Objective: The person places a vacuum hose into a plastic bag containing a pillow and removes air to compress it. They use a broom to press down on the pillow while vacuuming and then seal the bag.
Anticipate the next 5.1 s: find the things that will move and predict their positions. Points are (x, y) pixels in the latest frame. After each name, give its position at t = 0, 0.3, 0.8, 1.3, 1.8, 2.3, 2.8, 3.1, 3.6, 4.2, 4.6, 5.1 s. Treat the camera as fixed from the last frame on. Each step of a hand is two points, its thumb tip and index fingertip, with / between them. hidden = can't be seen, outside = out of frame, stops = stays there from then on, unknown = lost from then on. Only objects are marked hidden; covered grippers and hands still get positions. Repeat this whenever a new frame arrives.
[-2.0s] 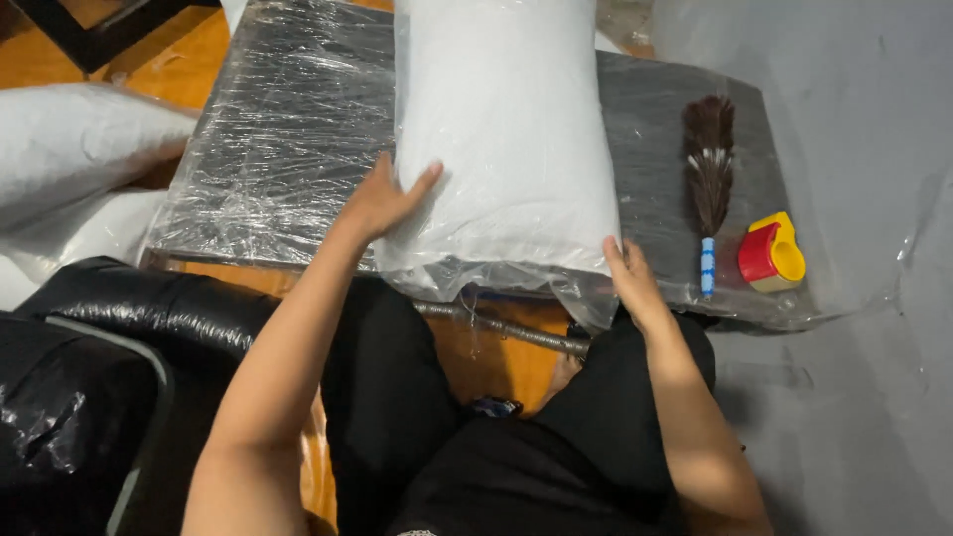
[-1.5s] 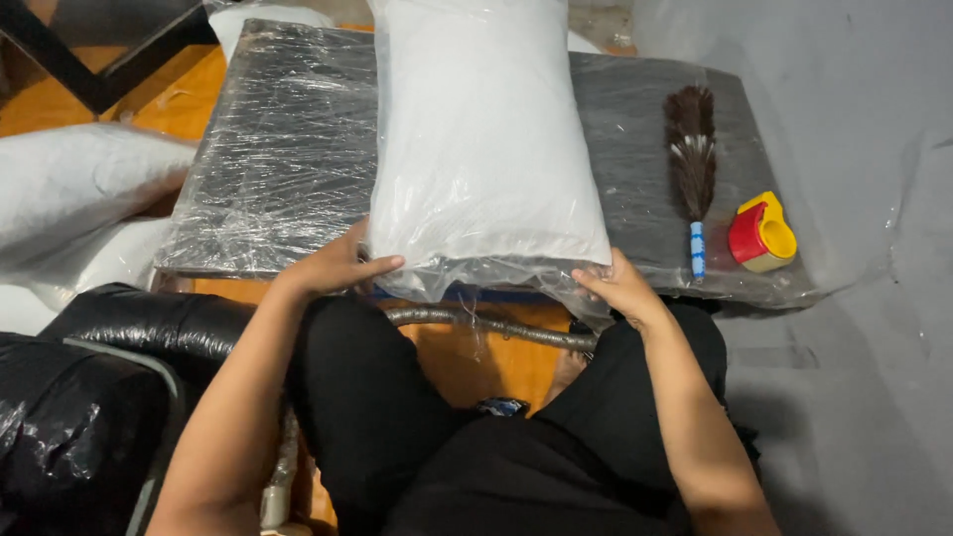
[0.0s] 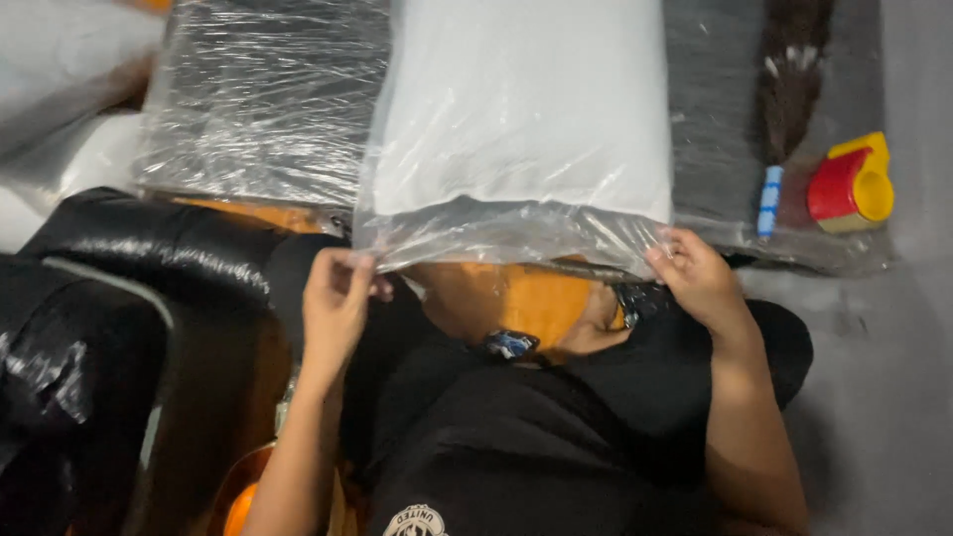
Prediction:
white pillow in clear plastic bag: (524, 97) (525, 105) (519, 82) (507, 71) (511, 53) (507, 28) (515, 21) (511, 21) (520, 14) (523, 12) (529, 37) (528, 42)
brown feather duster with blue handle: (789, 89) (789, 89) (792, 83) outside outside outside outside outside (478, 146) outside (764, 20) (757, 41)
left hand: (367, 260)/(363, 261) (345, 287)/(347, 263) (399, 267)/(408, 281) (386, 284)/(412, 295) (364, 269)/(385, 282) (313, 219)/(308, 229) (539, 132)/(485, 58) (526, 130)/(471, 48) (522, 139)/(471, 57) (521, 139)/(467, 61) (406, 23)/(362, 40) outside/(427, 11)
right hand: (658, 255)/(666, 234) (671, 253)/(662, 251) (753, 184)/(779, 177) (708, 141)/(719, 110) (667, 137)/(679, 95) (662, 46)/(664, 13) outside outside (638, 131)/(640, 108) (753, 82)/(758, 94) (708, 92)/(730, 90) (627, 18)/(622, 34)

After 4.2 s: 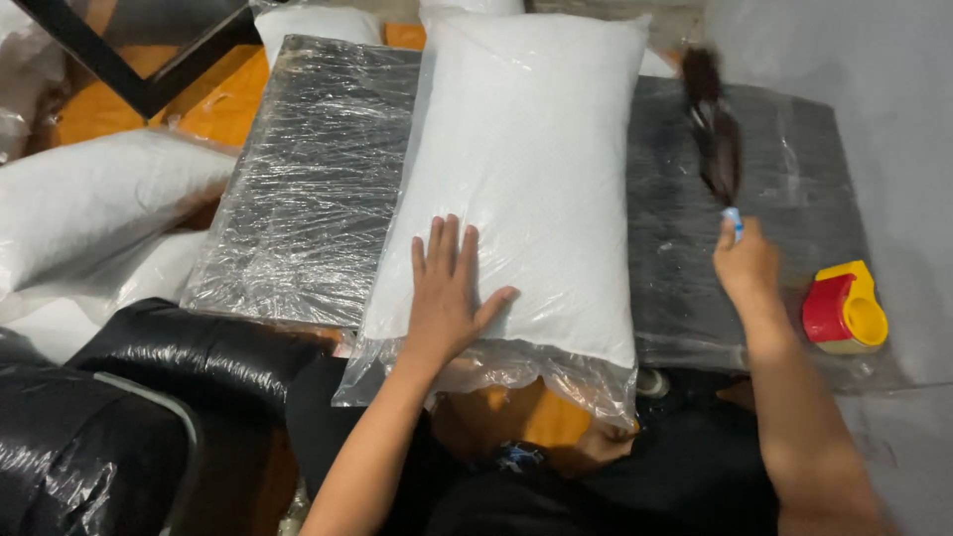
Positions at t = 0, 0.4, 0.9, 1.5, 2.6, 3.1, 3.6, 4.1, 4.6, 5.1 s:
white pillow in clear plastic bag: (518, 194) (526, 200) (525, 206) (599, 47) (535, 224) (535, 214) (531, 201) stops
brown feather duster with blue handle: (715, 141) (730, 178) (727, 193) (727, 193) (727, 193) (725, 188) (738, 179) (507, 162) (518, 97) (653, 106)
left hand: (519, 291)/(474, 227) (425, 198)/(388, 200) (473, 183)/(442, 183) (442, 63)/(364, 1) (397, 347)/(398, 325) (369, 350)/(372, 343) (485, 359)/(494, 370) (482, 372)/(492, 384) stops
right hand: (729, 223)/(736, 231) (687, 237)/(708, 231) (606, 190)/(606, 193) (742, 65)/(815, 7) (671, 351)/(658, 333) (717, 285)/(724, 282) (749, 264)/(762, 266) (625, 258)/(615, 223) (655, 155)/(657, 132) (715, 182)/(725, 193)

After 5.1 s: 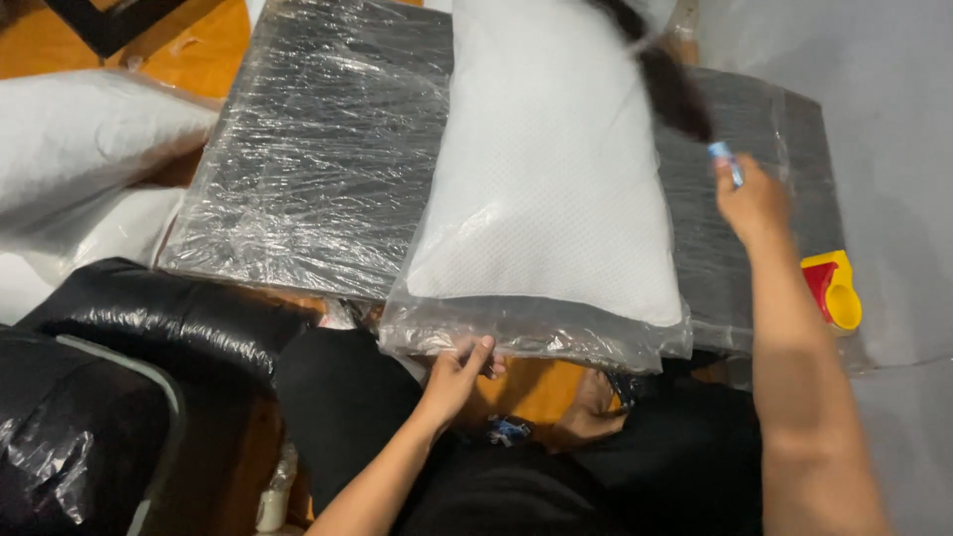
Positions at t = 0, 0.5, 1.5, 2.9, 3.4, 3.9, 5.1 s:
white pillow in clear plastic bag: (543, 171) (549, 170) (549, 166) (576, 147) (565, 108) (542, 165) (530, 179)
brown feather duster with blue handle: (666, 82) (504, 268) (668, 101) (772, 164) (772, 164) (772, 164) (539, 267)
left hand: (489, 340)/(500, 359) (485, 337)/(499, 354) (492, 340)/(503, 355) (451, 214)/(436, 212) (652, 304)/(680, 271) (650, 398)/(664, 357) (530, 342)/(533, 344)
right hand: (722, 162)/(729, 174) (655, 279)/(656, 253) (714, 194)/(738, 206) (605, 259)/(673, 216) (649, 232)/(618, 235) (625, 277)/(621, 272) (675, 308)/(695, 292)

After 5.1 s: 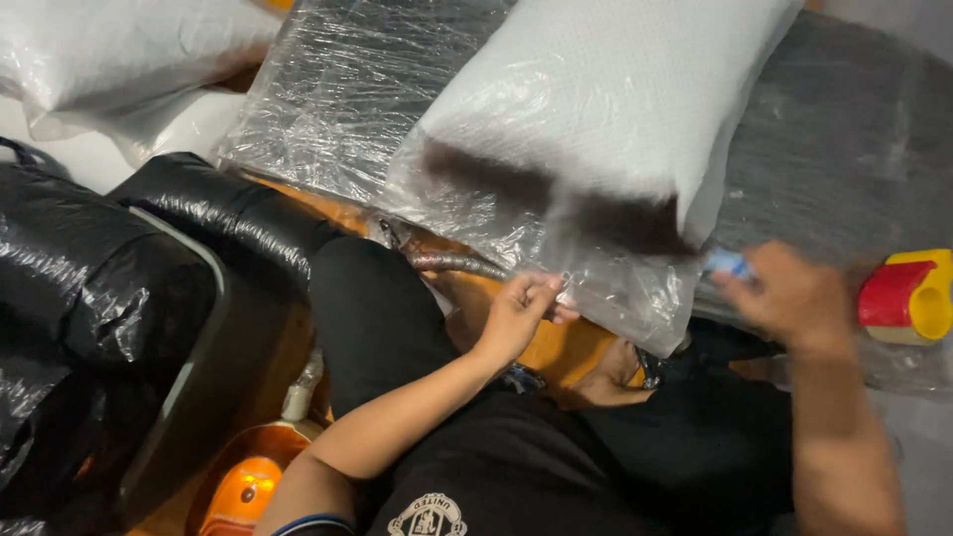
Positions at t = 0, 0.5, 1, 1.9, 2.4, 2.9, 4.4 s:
white pillow in clear plastic bag: (588, 112) (606, 106) (617, 89) (597, 90) (606, 92) (621, 78) (602, 69)
brown feather duster with blue handle: (581, 211) (574, 189) (592, 132) outside (689, 82) (869, 126) (875, 130)
left hand: (556, 283)/(559, 288) (542, 287)/(544, 291) (538, 298)/(538, 303) (535, 293)/(537, 307) (542, 292)/(542, 312) (464, 187)/(459, 224) (643, 341)/(672, 285)
right hand: (723, 280)/(751, 266) (706, 255)/(730, 247) (749, 195)/(771, 167) (811, 90)/(837, 105) (779, 189)/(798, 191) (819, 221)/(848, 230) (671, 196)/(661, 202)

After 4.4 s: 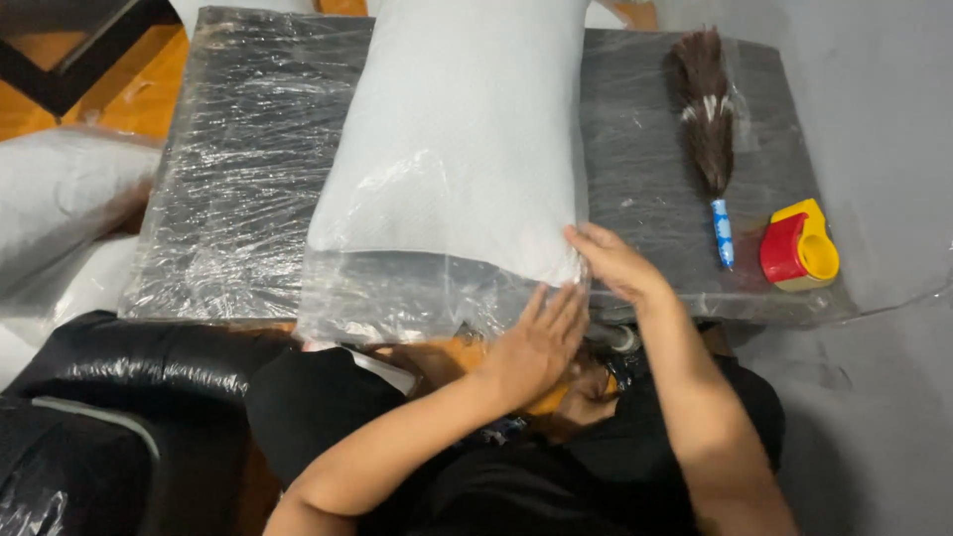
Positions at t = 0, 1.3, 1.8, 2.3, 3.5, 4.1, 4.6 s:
white pillow in clear plastic bag: (465, 141) (461, 146) (454, 175) (449, 190) (457, 171) (456, 196) (461, 191)
brown feather duster with blue handle: (710, 131) (655, 4) (481, 283) (569, 204) (682, 115) (711, 179) (711, 179)
left hand: (579, 376)/(588, 315) (527, 357)/(533, 351) (510, 351)/(527, 345) (514, 350)/(535, 359) (478, 337)/(495, 359) (484, 344)/(496, 354) (531, 353)/(531, 350)
right hand: (569, 228)/(565, 232) (651, 43)/(675, 45) (623, 289)/(634, 272) (654, 320)/(661, 305) (699, 194)/(731, 190) (588, 307)/(589, 311) (623, 314)/(601, 330)

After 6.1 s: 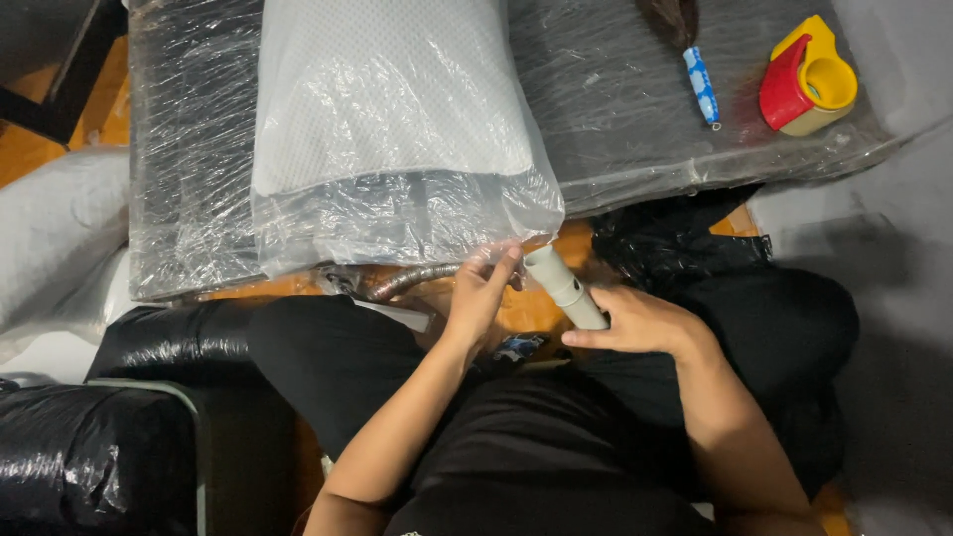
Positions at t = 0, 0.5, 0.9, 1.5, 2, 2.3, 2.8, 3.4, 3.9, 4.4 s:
vacuum hose with grey nozzle: (566, 290) (561, 270) (554, 263) (552, 262) (551, 256) stops
left hand: (514, 250)/(519, 245) (519, 252)/(524, 246) (513, 238)/(519, 239) (539, 242)/(530, 236) (534, 234)/(526, 223) (532, 235)/(533, 228) (523, 233)/(541, 242) (525, 232)/(526, 234) (524, 232)/(522, 240) (549, 239)/(532, 226)
right hand: (567, 345)/(585, 321) (549, 309)/(572, 295) (553, 287)/(563, 269) (548, 283)/(563, 242) (545, 280)/(559, 211) (547, 276)/(554, 217) (551, 267)/(552, 213) (543, 270)/(548, 211) (553, 269)/(565, 219) (550, 265)/(557, 223)

